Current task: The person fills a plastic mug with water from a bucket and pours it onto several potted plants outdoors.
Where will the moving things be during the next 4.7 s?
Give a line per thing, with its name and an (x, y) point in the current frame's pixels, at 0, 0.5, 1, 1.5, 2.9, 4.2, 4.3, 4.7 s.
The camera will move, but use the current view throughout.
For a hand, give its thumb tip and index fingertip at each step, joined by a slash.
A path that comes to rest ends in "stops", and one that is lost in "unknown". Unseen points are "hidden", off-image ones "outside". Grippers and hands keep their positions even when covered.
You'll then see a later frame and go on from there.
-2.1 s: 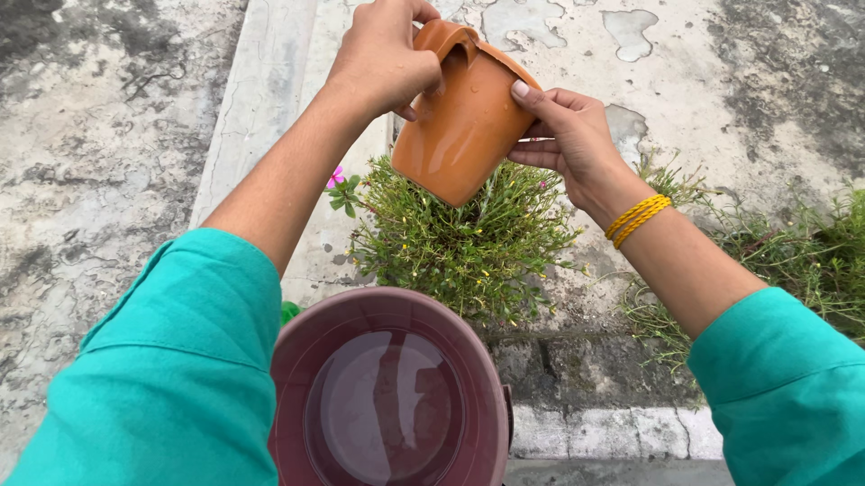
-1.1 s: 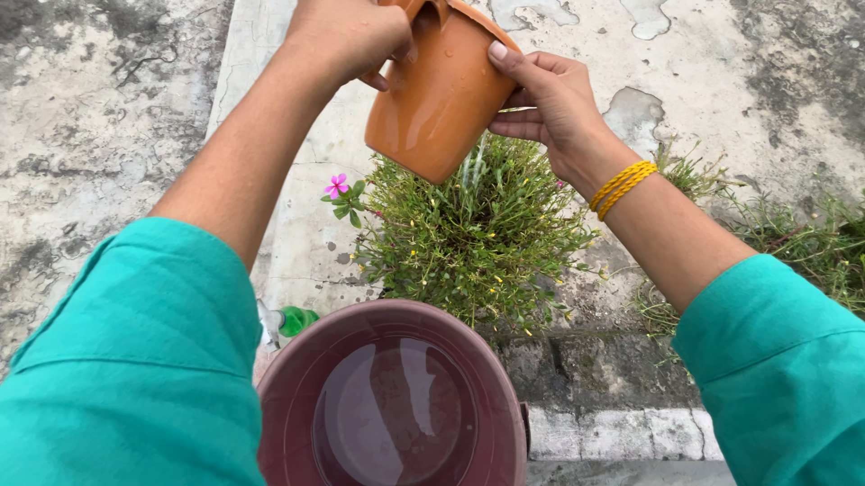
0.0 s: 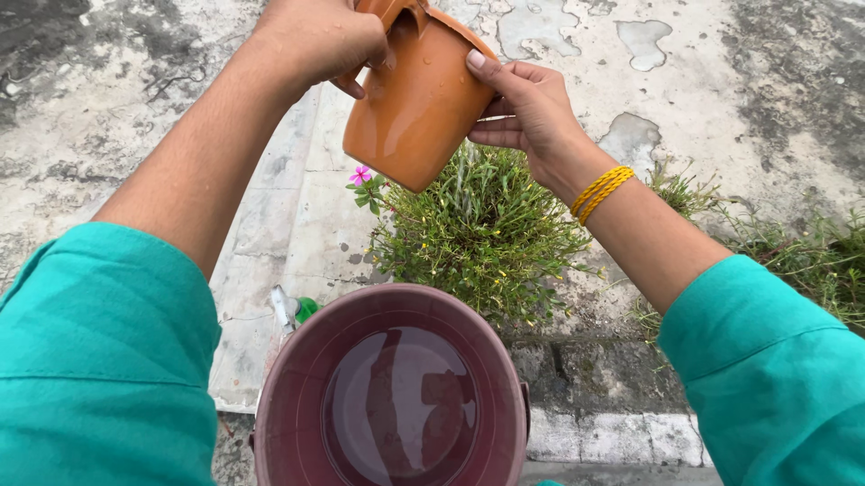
orange plastic mug: (419, 104) (442, 101) (461, 107) (481, 105) (518, 104) (476, 76) (464, 75) (419, 72)
left hand: (381, 62)/(385, 25) (404, 60)/(409, 24) (429, 64)/(435, 28) (447, 58)/(463, 19) (499, 52)/(508, 24) (456, 16)/(456, 17) (440, 17)/(441, 17) (383, 19)/(386, 17)
right hand: (478, 59)/(485, 89) (505, 59)/(504, 87) (532, 69)/(527, 100) (554, 70)/(545, 98) (588, 71)/(577, 99) (547, 27)/(540, 64) (534, 28)/(525, 64) (483, 24)/(482, 57)

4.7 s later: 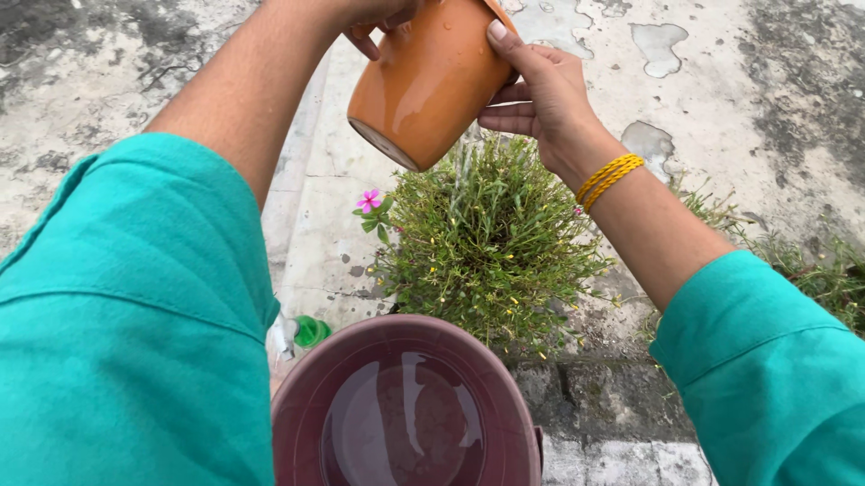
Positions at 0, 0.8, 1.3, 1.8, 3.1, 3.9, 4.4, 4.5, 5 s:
orange plastic mug: (428, 80) (394, 94) (416, 110) (473, 122) (536, 111) (536, 106) (491, 98) (480, 99) (442, 98)
left hand: (392, 23)/(395, 21) (356, 34)/(372, 21) (383, 48)/(403, 26) (454, 51)/(465, 14) (523, 36)/(532, 8) (515, 38)/(525, 29) (459, 28)/(467, 29) (447, 26)/(460, 22) (403, 30)/(419, 22)
right hand: (499, 33)/(494, 67) (465, 50)/(461, 90) (492, 71)/(482, 105) (554, 83)/(537, 116) (619, 71)/(598, 112) (618, 56)/(595, 99) (564, 42)/(554, 94) (554, 43)/(541, 95) (512, 40)/(501, 91)

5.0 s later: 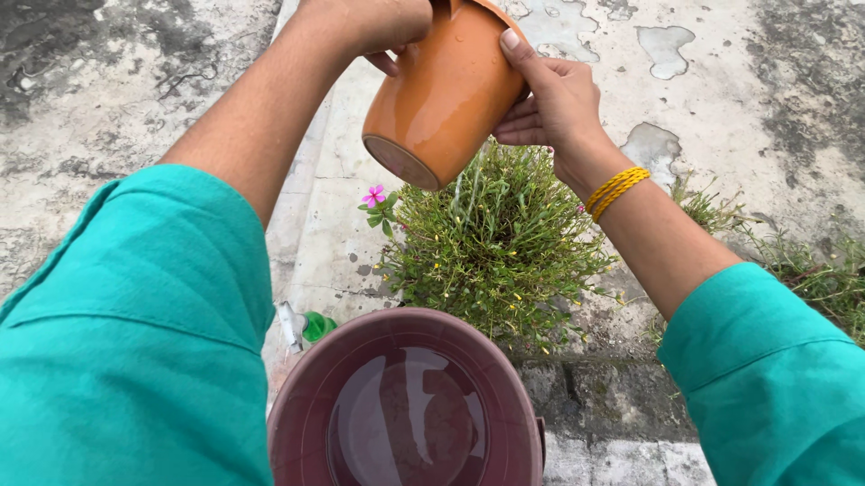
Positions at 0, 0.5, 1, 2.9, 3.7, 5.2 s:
orange plastic mug: (445, 94) (427, 93) (472, 92) (494, 106) (489, 105) (394, 418)
left hand: (407, 29)/(423, 22) (392, 20)/(408, 15) (458, 3)/(462, 13) (511, 3)/(497, 11) (512, 2)/(495, 10) (357, 378)/(364, 344)
right hand: (512, 36)/(503, 88) (495, 34)/(487, 88) (555, 40)/(536, 97) (589, 65)/(561, 108) (588, 64)/(546, 116) (415, 379)/(413, 362)

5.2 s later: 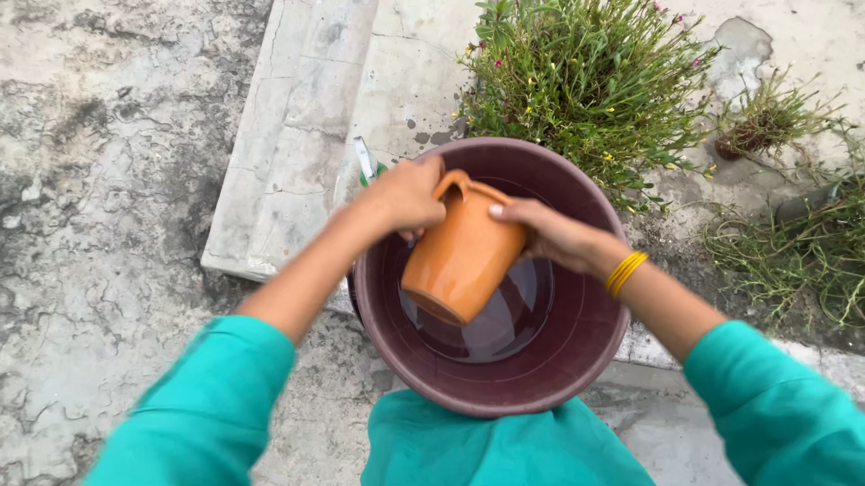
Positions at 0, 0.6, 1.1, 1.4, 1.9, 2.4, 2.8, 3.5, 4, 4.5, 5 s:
orange plastic mug: (464, 252) (471, 284) (483, 306) (477, 306) (466, 281) (482, 191) (522, 62) outside outside outside outside
left hand: (432, 207)/(436, 182) (443, 258)/(435, 229) (444, 281)/(441, 260) (453, 292)/(448, 277) (461, 258)/(447, 265) (475, 196)/(471, 188) (500, 64)/(491, 57) outside outside outside outside
right hand: (493, 208)/(480, 209) (480, 248)/(492, 244) (484, 282)/(509, 262) (494, 289)/(503, 292) (492, 277)/(503, 283) (524, 219)/(521, 190) (611, 50)/(615, 16) outside outside outside outside

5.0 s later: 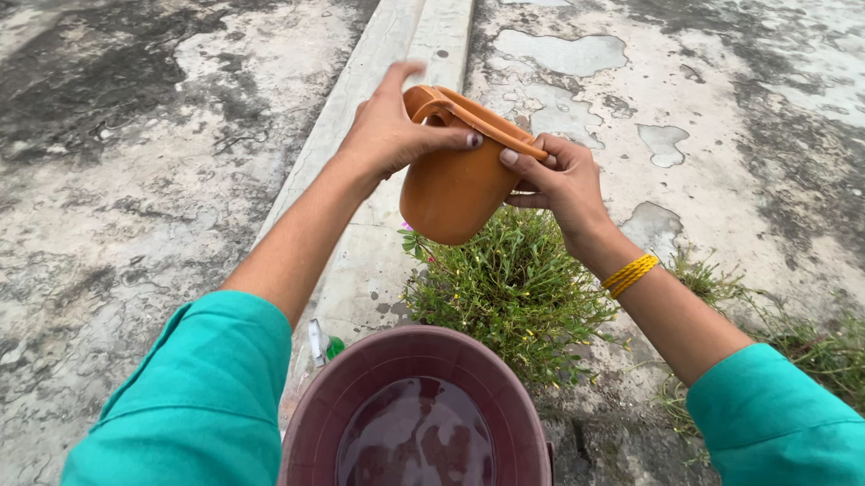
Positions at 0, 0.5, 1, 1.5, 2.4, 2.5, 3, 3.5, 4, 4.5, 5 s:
orange plastic mug: (462, 170) (462, 179) (454, 174) (444, 157) (449, 132) (451, 132) (464, 121) (478, 112) (509, 118) (534, 122) (566, 133)
left hand: (472, 144)/(425, 80) (473, 140)/(446, 99) (462, 133)/(434, 104) (452, 111)/(419, 90) (459, 85)/(419, 79) (460, 84)/(421, 77) (476, 71)/(431, 67) (494, 66)/(450, 58) (518, 70)/(475, 62) (545, 72)/(502, 65) (581, 83)/(537, 76)
right hand: (508, 153)/(520, 167) (518, 144)/(511, 163) (509, 136)/(497, 160) (499, 117)/(488, 140) (502, 89)/(491, 116) (505, 88)/(493, 114) (519, 76)/(505, 104) (538, 64)/(523, 94) (571, 71)/(554, 98) (601, 72)/(578, 102) (639, 86)/(614, 113)

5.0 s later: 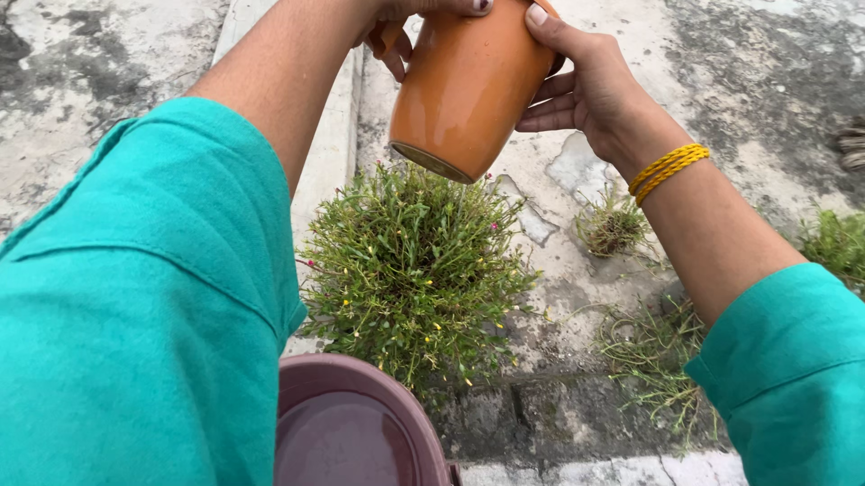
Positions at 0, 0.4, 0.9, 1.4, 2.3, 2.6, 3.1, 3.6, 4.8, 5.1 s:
orange plastic mug: (472, 82) (484, 93) (494, 107) (484, 114) (423, 119) (379, 108) (321, 92) (331, 89) (417, 84) (429, 83)
left hand: (479, 19)/(435, 15) (496, 28)/(453, 24) (505, 30)/(461, 26) (493, 31)/(450, 34) (431, 29)/(392, 26) (374, 27)/(331, 30) (306, 5)/(275, 3) (319, 2)/(293, 3) outside outside
right hand: (539, 14)/(523, 53) (558, 27)/(542, 65) (574, 40)/(557, 78) (565, 44)/(549, 89) (496, 41)/(491, 97) (438, 25)/(443, 85) (365, 4)/(380, 62) (373, 4)/(395, 67) outside/(479, 57) outside/(489, 59)

